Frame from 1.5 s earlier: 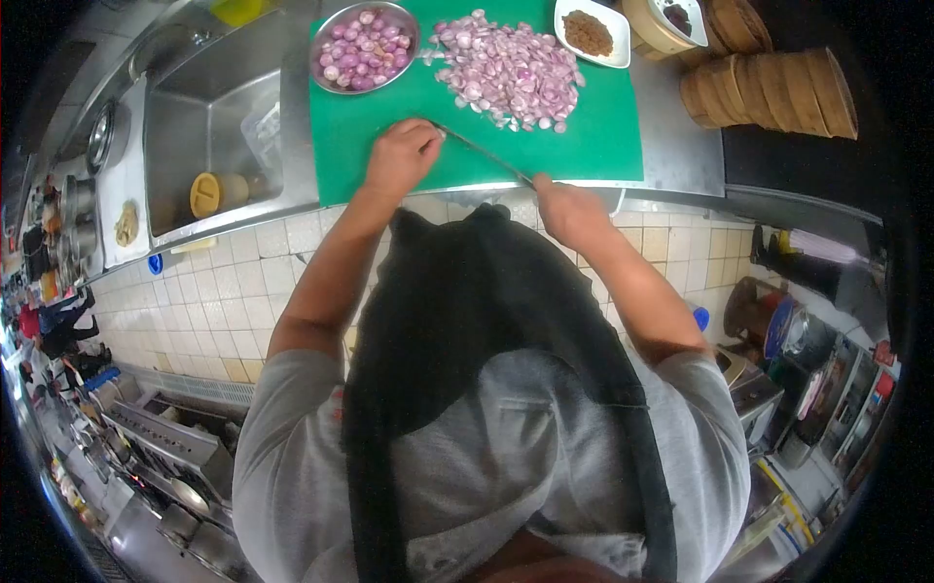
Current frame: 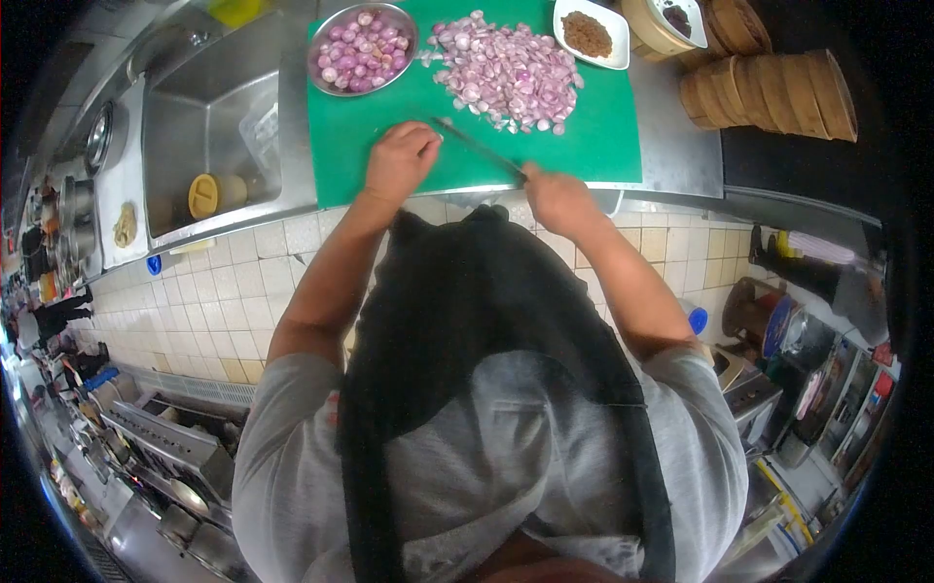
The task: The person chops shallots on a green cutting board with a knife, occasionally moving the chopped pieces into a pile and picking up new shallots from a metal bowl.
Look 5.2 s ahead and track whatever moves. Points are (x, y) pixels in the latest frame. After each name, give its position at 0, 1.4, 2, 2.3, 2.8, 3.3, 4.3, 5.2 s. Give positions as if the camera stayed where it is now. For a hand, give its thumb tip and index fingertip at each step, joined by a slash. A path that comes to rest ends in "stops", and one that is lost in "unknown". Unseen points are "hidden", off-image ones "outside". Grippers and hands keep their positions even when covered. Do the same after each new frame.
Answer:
kitchen knife: (487, 152) (477, 150) (476, 151) (476, 152) (475, 153) (481, 154) (498, 124) (499, 124)
left hand: (435, 141)/(434, 139) (436, 137)/(434, 137) (435, 138)/(433, 137) (434, 137)/(434, 136) (435, 139)/(435, 137) (424, 136)/(425, 133) (358, 62)/(345, 52) (428, 139)/(428, 130)
right hand: (535, 188)/(530, 175) (533, 191)/(526, 176) (529, 191)/(523, 179) (531, 192)/(525, 181) (525, 194)/(523, 184) (528, 197)/(532, 185) (548, 172)/(546, 161) (548, 173)/(544, 161)

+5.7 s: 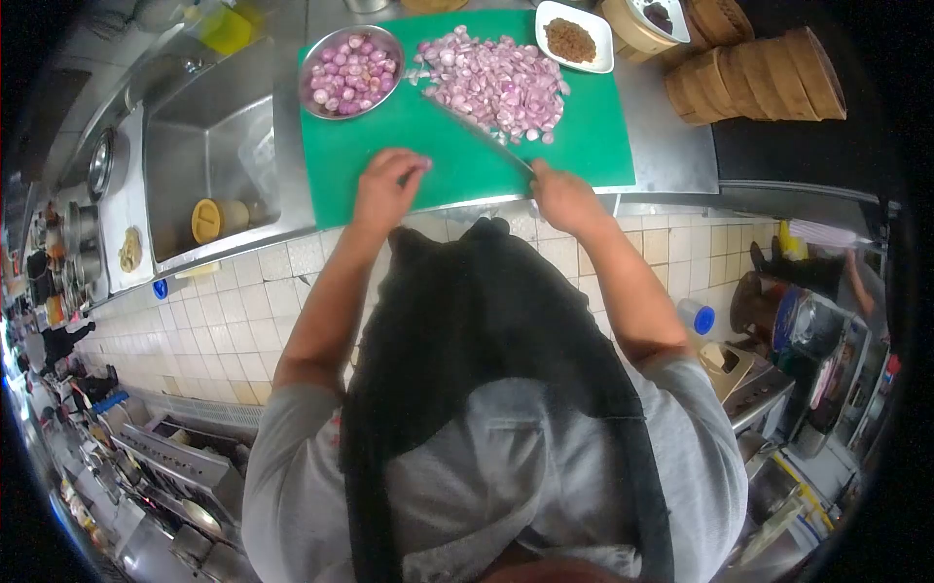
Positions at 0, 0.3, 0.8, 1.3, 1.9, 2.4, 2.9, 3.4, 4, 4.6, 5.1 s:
kitchen knife: (487, 140) (474, 175) (472, 175) (469, 174) (465, 174) (458, 171) (458, 173) (468, 165) (461, 168) stops
right hand: (535, 183)/(538, 172) (533, 204)/(526, 192) (539, 203)/(530, 194) (525, 204)/(520, 196) (525, 206)/(517, 195) (519, 201)/(512, 194) (514, 205)/(510, 195) (528, 200)/(522, 189) (521, 203)/(514, 191) (519, 202)/(514, 194) (513, 201)/(509, 189)

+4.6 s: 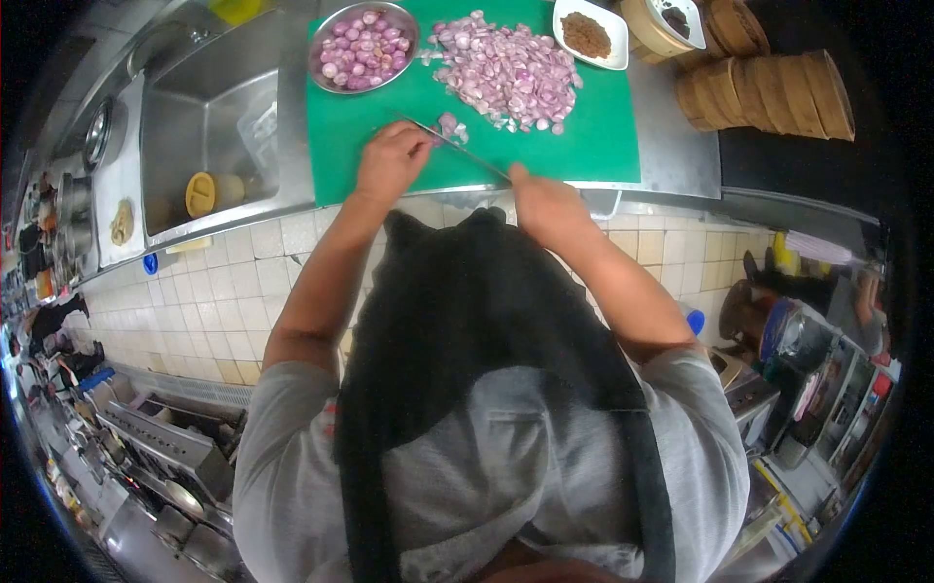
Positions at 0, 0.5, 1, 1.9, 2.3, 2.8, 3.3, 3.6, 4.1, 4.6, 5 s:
peeled shallot: (435, 140) (433, 140) (433, 140) (432, 140) (431, 141) (432, 140) (431, 141) (431, 142) (431, 141) (433, 139) (451, 122)
left hand: (424, 142)/(424, 139) (423, 141)/(424, 138) (423, 142)/(421, 140) (424, 141)/(423, 140) (423, 142)/(420, 141) (422, 145)/(421, 142) (423, 145)/(422, 143) (423, 145)/(423, 143) (424, 145)/(422, 143) (425, 144)/(426, 142) (390, 137)/(389, 129)

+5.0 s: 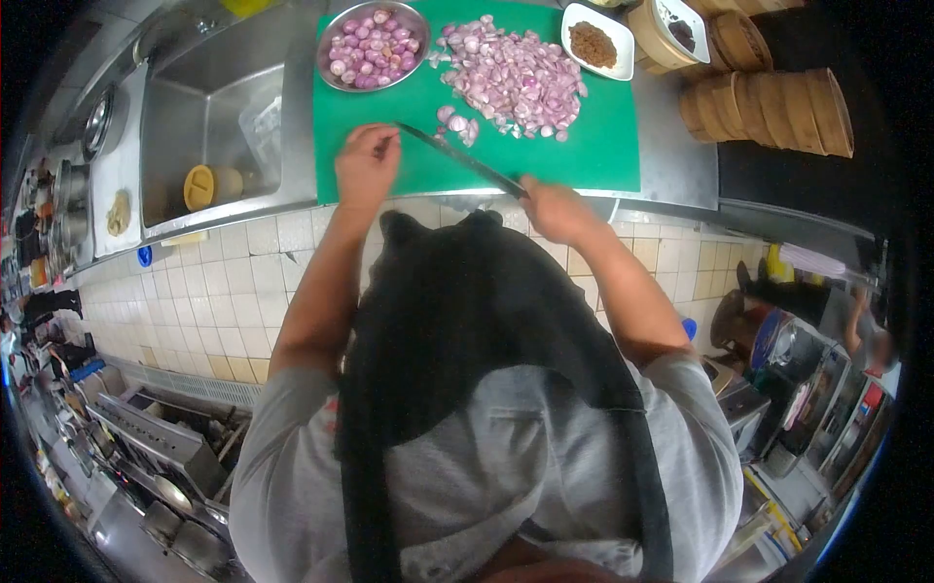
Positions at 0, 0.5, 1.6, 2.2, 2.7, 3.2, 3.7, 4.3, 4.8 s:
kitchen knife: (473, 165) (547, 125) (544, 181) (515, 187) (504, 165) (482, 164) (476, 162) stops
peeled shallot: hidden hidden hidden (373, 61) (421, 147) (428, 140) stops
left hand: (396, 137)/(396, 129) (517, 163)/(526, 112) (365, 80)/(357, 72) (379, 73)/(373, 63) (419, 156)/(418, 146) (426, 146)/(423, 141) stops
right hand: (527, 200)/(527, 190) (577, 151)/(582, 135) (597, 228)/(603, 217) (558, 222)/(562, 210) (549, 211)/(554, 202) (542, 211)/(534, 191) (536, 200)/(525, 184) (524, 197)/(520, 185) (532, 200)/(524, 188)

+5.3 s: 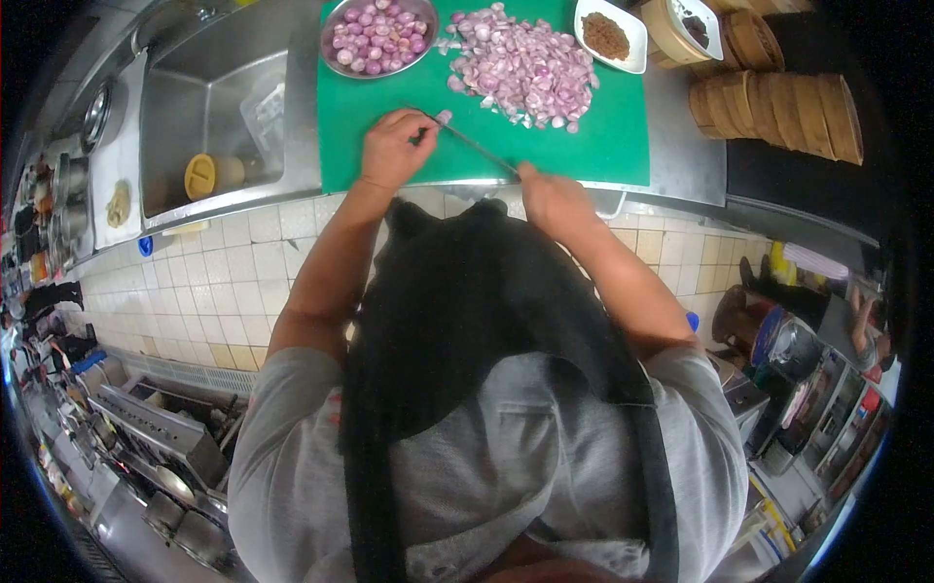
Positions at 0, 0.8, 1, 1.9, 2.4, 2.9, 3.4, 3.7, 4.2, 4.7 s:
kitchen knife: (479, 147) (503, 139) (511, 133) (504, 139) (505, 142) (498, 137) (498, 138) (511, 132) stops
peeled shallot: (438, 122) (458, 101) (461, 107) (456, 116) (457, 113) (455, 113) (455, 112) hidden hidden hidden
left hand: (431, 128)/(430, 124) (456, 114)/(458, 106) (458, 115)/(458, 109) (451, 120)/(448, 119) (454, 117)/(452, 117) (451, 117)/(451, 118) (451, 118)/(451, 117) (448, 117)/(447, 115) (410, 50)/(418, 34) (411, 59)/(418, 47)
right hand: (533, 186)/(526, 176) (540, 178)/(545, 168) (550, 177)/(553, 167) (558, 186)/(559, 178) (561, 191)/(556, 180) (555, 185)/(548, 174) (547, 182)/(546, 172) (554, 183)/(559, 172) stops

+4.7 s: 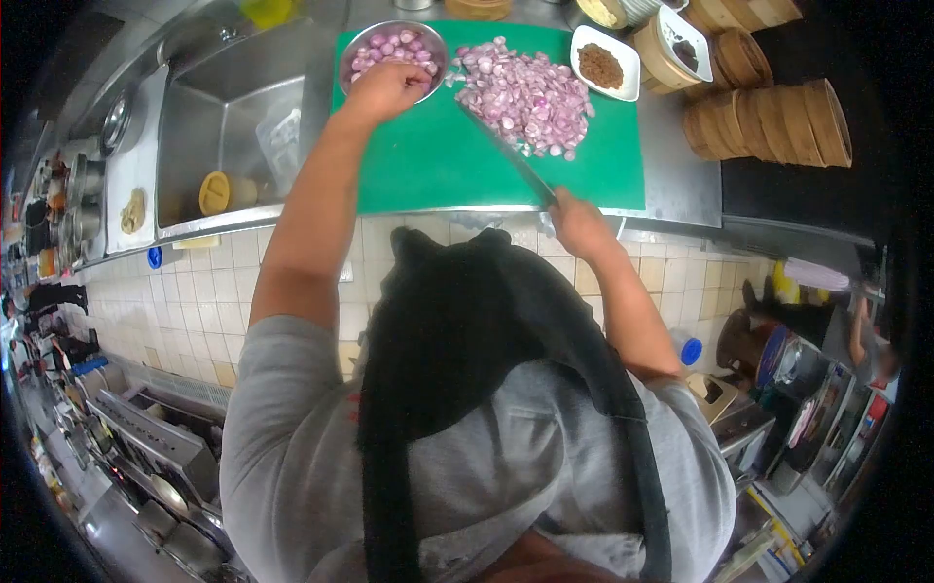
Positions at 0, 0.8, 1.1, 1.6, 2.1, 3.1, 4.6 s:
kitchen knife: (515, 159) (502, 164) (491, 177) stops
peeled shallot: (420, 80) (443, 158) (443, 155) stops
left hand: (419, 91)/(426, 79) (443, 161)/(442, 155) (438, 161)/(437, 156) (436, 159)/(435, 155) (435, 159)/(435, 155) (443, 154)/(442, 149) (442, 155)/(439, 155)
right hand: (555, 208)/(558, 199) (547, 213)/(550, 204) (552, 217)/(546, 204) (545, 216)/(536, 202) (535, 212)/(528, 200) stops

